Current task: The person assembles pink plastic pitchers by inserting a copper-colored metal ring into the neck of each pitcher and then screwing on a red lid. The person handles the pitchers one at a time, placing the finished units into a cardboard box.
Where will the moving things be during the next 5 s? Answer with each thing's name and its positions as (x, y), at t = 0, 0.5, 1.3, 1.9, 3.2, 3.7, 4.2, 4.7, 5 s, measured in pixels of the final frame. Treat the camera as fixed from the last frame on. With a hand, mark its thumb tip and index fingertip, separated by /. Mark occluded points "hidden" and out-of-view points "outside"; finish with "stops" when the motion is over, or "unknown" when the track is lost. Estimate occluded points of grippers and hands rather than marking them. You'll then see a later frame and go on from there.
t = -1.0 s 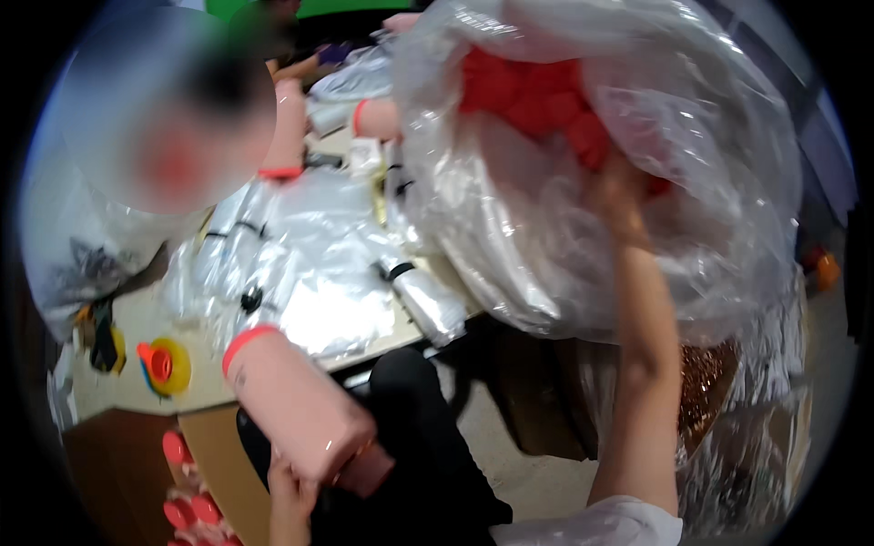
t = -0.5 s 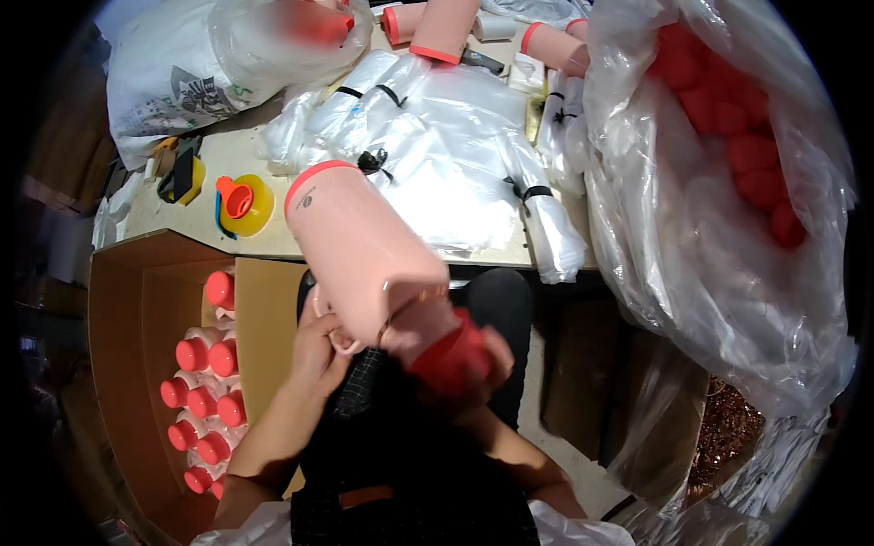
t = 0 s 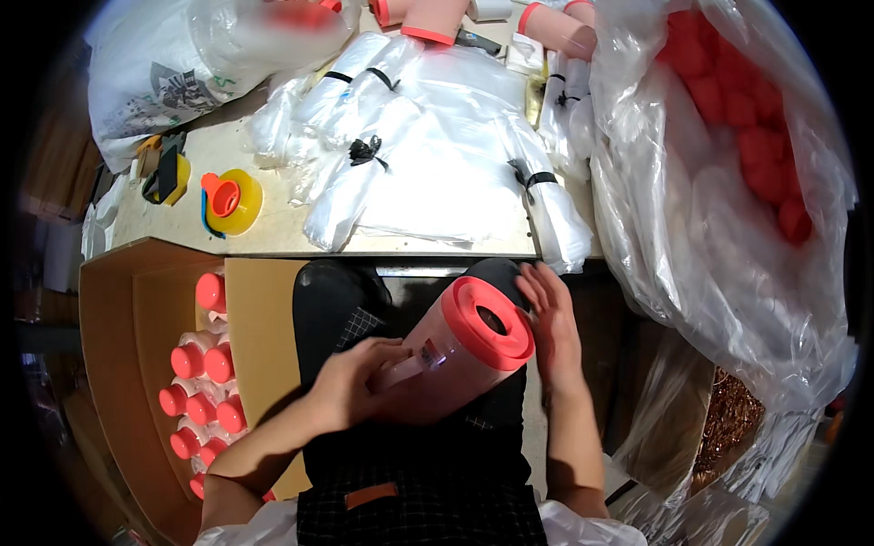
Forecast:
pink plastic pitcher: (444, 358) (452, 366) (438, 357) (208, 340) hidden hidden hidden hidden hidden
clear plastic bag: (440, 184) (458, 182) (473, 268) (154, 324) hidden hidden hidden hidden hidden
pink plastic pitcher: (436, 16) (436, 16) (436, 16) (436, 16) (457, 1) (372, 251) (401, 353) (412, 369) (429, 369)
left hand: (382, 373)/(399, 345) (436, 182)/(430, 188) (411, 273)/(415, 257) (267, 395)/(245, 378) (292, 302)/(265, 279) (318, 223)/(349, 221) (357, 337)/(360, 318) (370, 353)/(373, 334) (390, 362)/(390, 344)
right hand: (535, 320)/(528, 278) (495, 327)/(503, 287) (563, 289)/(558, 293) (309, 402)/(299, 336) (441, 18)/(493, 30) (439, 297)/(459, 208) (644, 388)/(642, 383) (715, 382)/(715, 379) (703, 375)/(703, 373)

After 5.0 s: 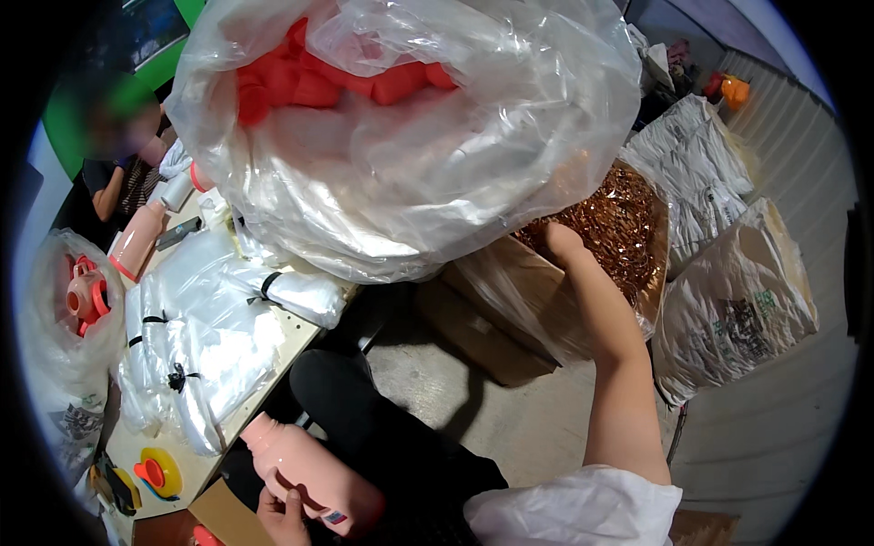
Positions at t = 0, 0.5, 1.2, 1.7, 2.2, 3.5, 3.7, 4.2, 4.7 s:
pink plastic pitcher: (311, 475) (283, 484) (270, 502) (261, 494) (249, 496) (262, 485) (240, 467) (220, 433) (241, 479)
copper metal ring: hidden (383, 332) (265, 456) (269, 457) (272, 473) (268, 490) (270, 466) (275, 427) hidden
red lid: hidden hidden hidden hidden hidden hidden hidden (326, 87) (344, 472)
left hand: (288, 493)/(281, 483) (317, 505)/(303, 503) (257, 461)/(244, 444) (241, 460)/(247, 446) (265, 480)/(255, 469) (278, 507)/(285, 491) (284, 485)/(291, 468) (262, 475)/(240, 450) (269, 521)/(238, 489)
right hand: (531, 236)/(531, 234) (413, 322)/(404, 296) (270, 438)/(267, 424) (273, 434)/(264, 427) (279, 456)/(279, 452) (291, 521)/(259, 496) (308, 510)/(273, 498) (320, 105)/(333, 76) (340, 472)/(317, 441)

